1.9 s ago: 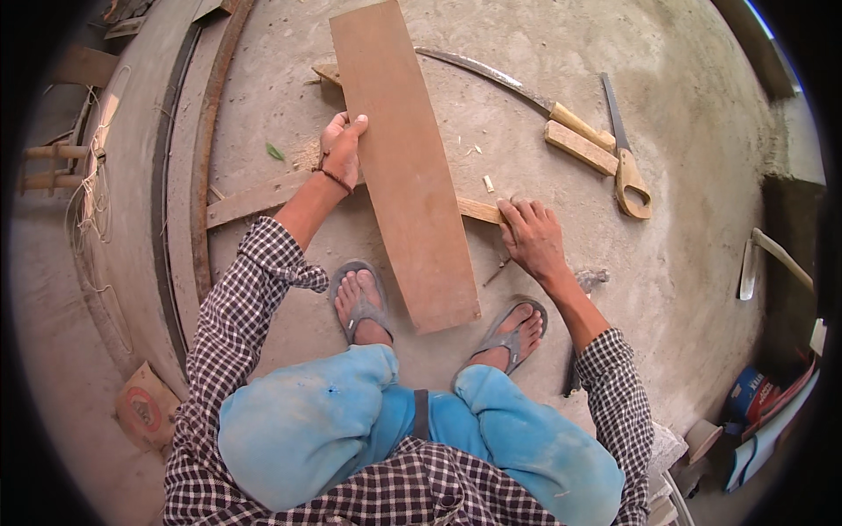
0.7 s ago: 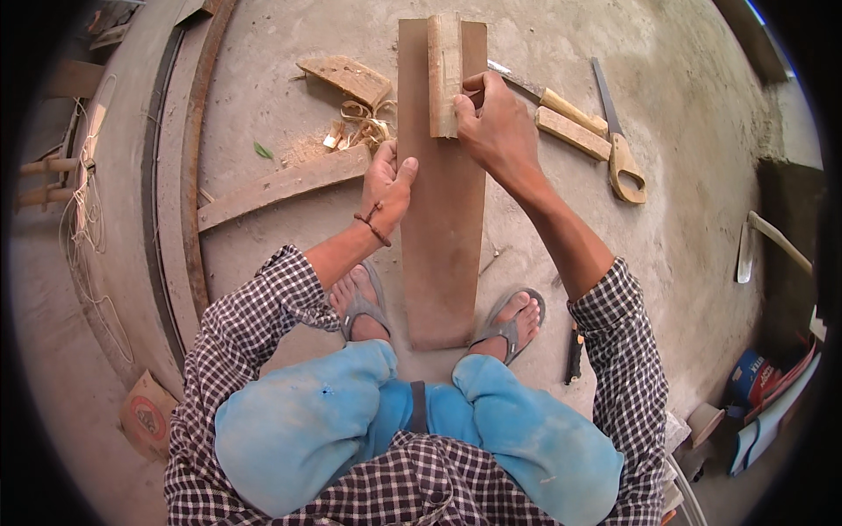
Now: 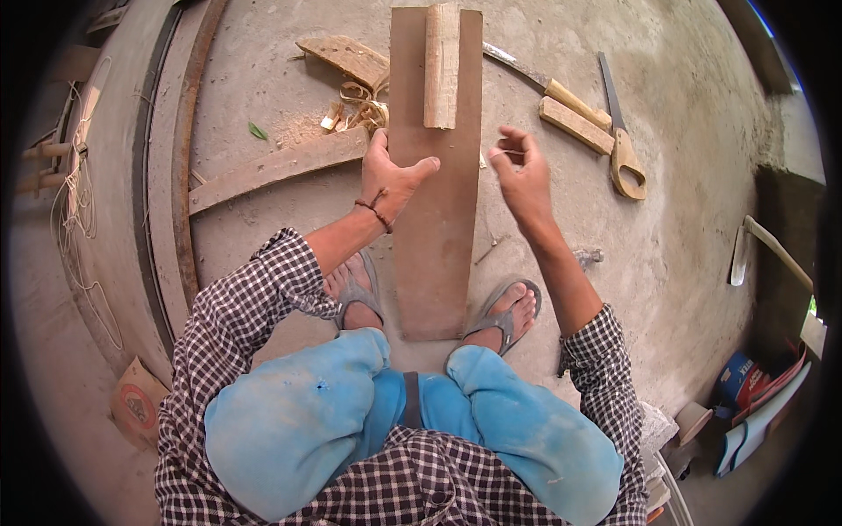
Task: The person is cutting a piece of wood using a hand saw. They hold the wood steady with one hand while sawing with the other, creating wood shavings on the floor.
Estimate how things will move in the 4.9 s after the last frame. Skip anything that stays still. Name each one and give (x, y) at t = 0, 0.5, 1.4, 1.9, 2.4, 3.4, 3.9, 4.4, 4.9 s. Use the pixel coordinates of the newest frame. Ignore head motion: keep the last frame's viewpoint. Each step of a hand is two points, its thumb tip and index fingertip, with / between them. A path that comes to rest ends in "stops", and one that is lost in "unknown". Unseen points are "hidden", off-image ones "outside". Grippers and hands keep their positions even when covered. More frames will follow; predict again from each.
brown plywood sheet: (437, 174) (431, 174) (433, 183) (438, 185) (425, 150) (430, 186) (429, 197) (437, 182) (439, 186)
short rounded wood block: (442, 66) (442, 66) (442, 66) (442, 66) (442, 66) (514, 195) (446, 170) (446, 171) (454, 178)
wooden-handled hand saw: (620, 134) (619, 136) (530, 206) (550, 202) (601, 198) (603, 198) stops
left hand: (432, 158)/(411, 136) (428, 158)/(408, 132) (423, 164)/(418, 141) (424, 164)/(420, 141) (403, 125)/(396, 103) (438, 156)/(447, 132) (413, 161)/(405, 137) (445, 188)/(414, 130) (461, 198)/(421, 126)
right hand: (499, 147)/(510, 130) (606, 188)/(619, 173) (555, 238)/(578, 232) (578, 234)/(598, 229) (596, 236)/(615, 235) (533, 197)/(524, 176) (458, 189)/(473, 162) (451, 203)/(469, 161) (606, 226)/(635, 217)

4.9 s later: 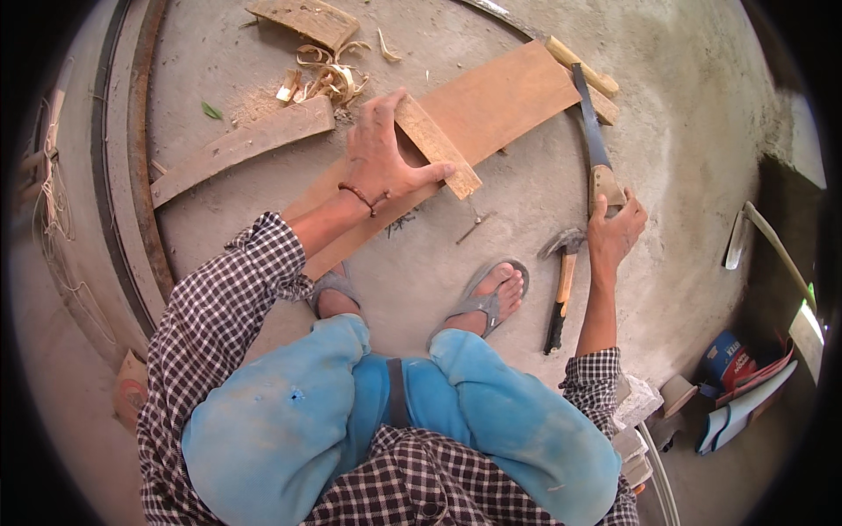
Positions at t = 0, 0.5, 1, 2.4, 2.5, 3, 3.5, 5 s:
brown plywood sheet: (421, 155) (424, 151) (414, 151) (418, 159) (418, 159) (418, 159) (423, 141) (297, 107)
short rounded wood block: (438, 146) (436, 144) (432, 144) (437, 155) (448, 158) (561, 177) (501, 229) (501, 229)
wooden-handled hand saw: (600, 164) (600, 164) (580, 201) (603, 241) (592, 239) (588, 236) (661, 245) (304, 114)
left hand: (446, 169)/(400, 91) (444, 165)/(398, 89) (442, 165)/(397, 89) (433, 170)/(423, 94) (425, 170)/(438, 116) (524, 185)/(537, 151) (434, 187)/(404, 102) (261, 93)/(264, 102)
right hand: (600, 197)/(630, 188) (626, 214)/(633, 203) (642, 275)/(643, 259) (652, 304)/(644, 299) (627, 295)/(620, 290) (553, 298)/(573, 284) (620, 300)/(628, 291) (368, 154)/(359, 118)

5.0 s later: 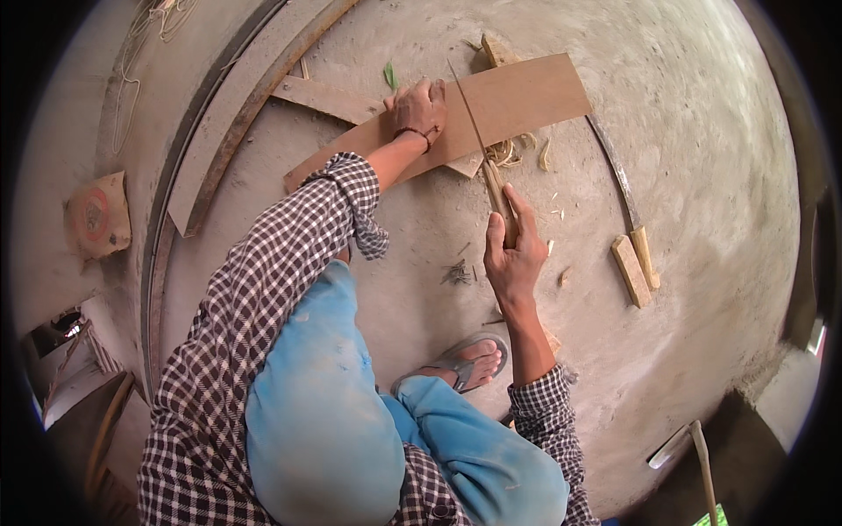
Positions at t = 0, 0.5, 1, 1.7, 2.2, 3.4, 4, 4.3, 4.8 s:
wooden-handled hand saw: (485, 158) (475, 163) (472, 148) (460, 113) (466, 118) (487, 164) (479, 171) (468, 115) (470, 122)
left hand: (437, 85)/(432, 92) (437, 81)/(428, 95) (439, 79)/(427, 94) (444, 82)/(427, 93) (521, 106)/(513, 64) (520, 106)/(511, 73) (516, 109)/(509, 79) (525, 106)/(516, 71) (522, 101)/(516, 68)
right hand: (494, 216)/(508, 187) (482, 220)/(490, 189) (486, 203)/(492, 172) (475, 158)/(480, 130) (475, 169)/(476, 138) (494, 219)/(494, 186) (480, 209)/(490, 168) (475, 167)/(476, 126) (479, 175)/(477, 136)

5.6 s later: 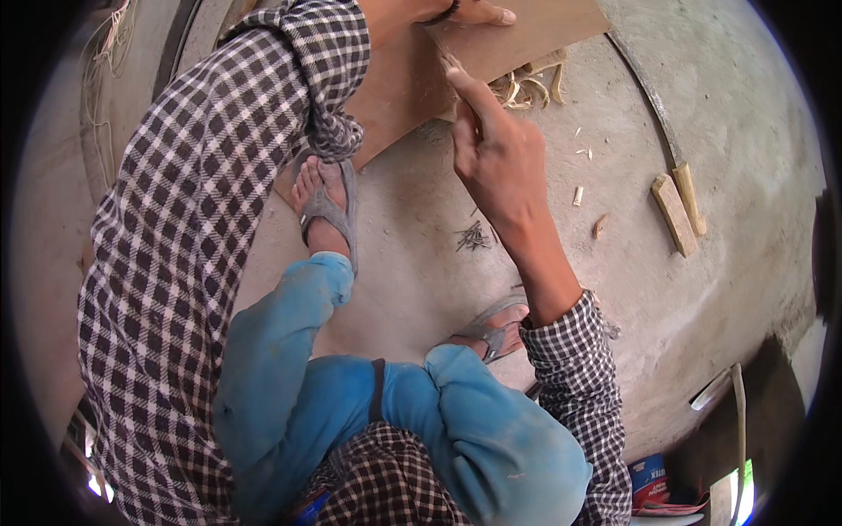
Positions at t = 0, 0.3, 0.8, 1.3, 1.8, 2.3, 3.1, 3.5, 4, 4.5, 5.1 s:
brown plywood sheet: (428, 72) (424, 74) (433, 71) (427, 72) (432, 78) (431, 79) (437, 77) (435, 73) (436, 68) (446, 67) (476, 47)
wooden-handled hand saw: (445, 58) (444, 85) (453, 58) (453, 87) (496, 159) (498, 168) (512, 183) (503, 162) (507, 176) (490, 124) (490, 103)
left hand: (508, 19)/outside (501, 21)/outside (515, 17)/outside (492, 10)/outside (494, 27)/outside (499, 23)/outside (495, 23)/outside (491, 19)/outside (484, 12)/outside (502, 20)/outside (502, 16)/outside
right hand: (469, 123)/(456, 70) (479, 159)/(459, 106) (474, 116)/(457, 66) (487, 160)/(470, 111) (518, 222)/(508, 178) (521, 235)/(512, 191) (518, 249)/(520, 198) (517, 235)/(513, 187) (523, 225)/(515, 184) (505, 193)/(499, 148) (509, 157)/(495, 118)

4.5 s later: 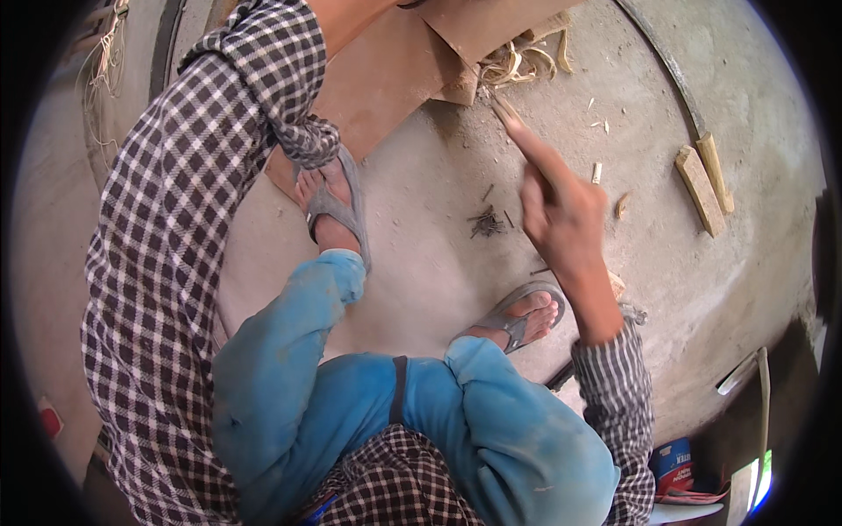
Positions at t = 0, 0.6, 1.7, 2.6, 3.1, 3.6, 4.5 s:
brown plywood sheet: (447, 42) (478, 19) outside outside outside (418, 37) (419, 62)
long plywood offcut: hidden hidden (367, 97) (636, 173) (708, 269) (713, 274) (713, 274)
wooden-handled hand saw: (496, 96) (494, 72) (677, 152) stops
left hand: outside outside outside outside (323, 7)/outside (353, 49)/(370, 39) (376, 76)/(380, 80)
right hand: (521, 173)/(510, 123) (523, 134)/(503, 90) (608, 191)/(637, 170) (715, 251)/(713, 242) (674, 353)/(670, 358) (502, 139)/(488, 134) (629, 142)/(630, 128)

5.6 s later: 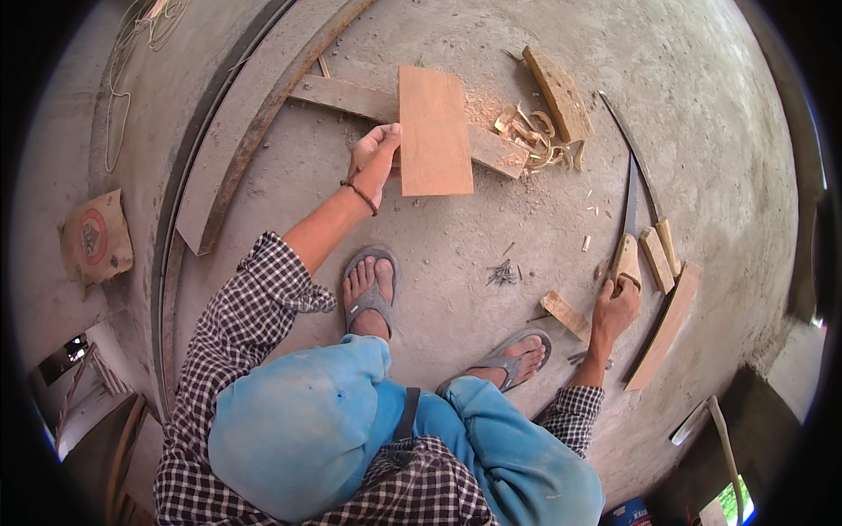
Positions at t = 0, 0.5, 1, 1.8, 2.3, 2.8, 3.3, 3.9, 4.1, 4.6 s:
brown plywood sheet: (434, 131) (434, 121) (440, 124) (451, 130) (483, 151) (472, 154) (492, 157) (484, 147) (485, 149) (499, 166)
wooden-handled hand saw: (629, 234) (641, 243) (636, 252) (564, 237) (624, 245) (609, 189) (626, 210) (595, 71) (603, 82) (611, 146)
wide angled wood scrap: (559, 96) (559, 96) (559, 96) (559, 96) (574, 92) (573, 76) (572, 74) (556, 81) (564, 82) (547, 165)
bunch of curly wood shavings: (537, 137) (537, 137) (537, 137) (538, 141) (590, 149) stops
left hand: (401, 129)/(404, 130) (392, 116)/(396, 112) (401, 98)/(406, 96) (437, 91)/(417, 63) (501, 115)/(498, 88) (488, 105)/(483, 86) (507, 105)/(499, 91) (468, 85)/(461, 89) (469, 84)/(461, 89) (505, 99)/(495, 102)
right hand: (610, 284)/(620, 280) (638, 295)/(634, 295) (633, 316)/(628, 316) (592, 289)/(586, 298) (621, 309)/(612, 314) (607, 244)/(608, 251) (599, 268)/(599, 280) (575, 100)/(593, 84) (578, 107)/(602, 92) (578, 188)/(590, 187)

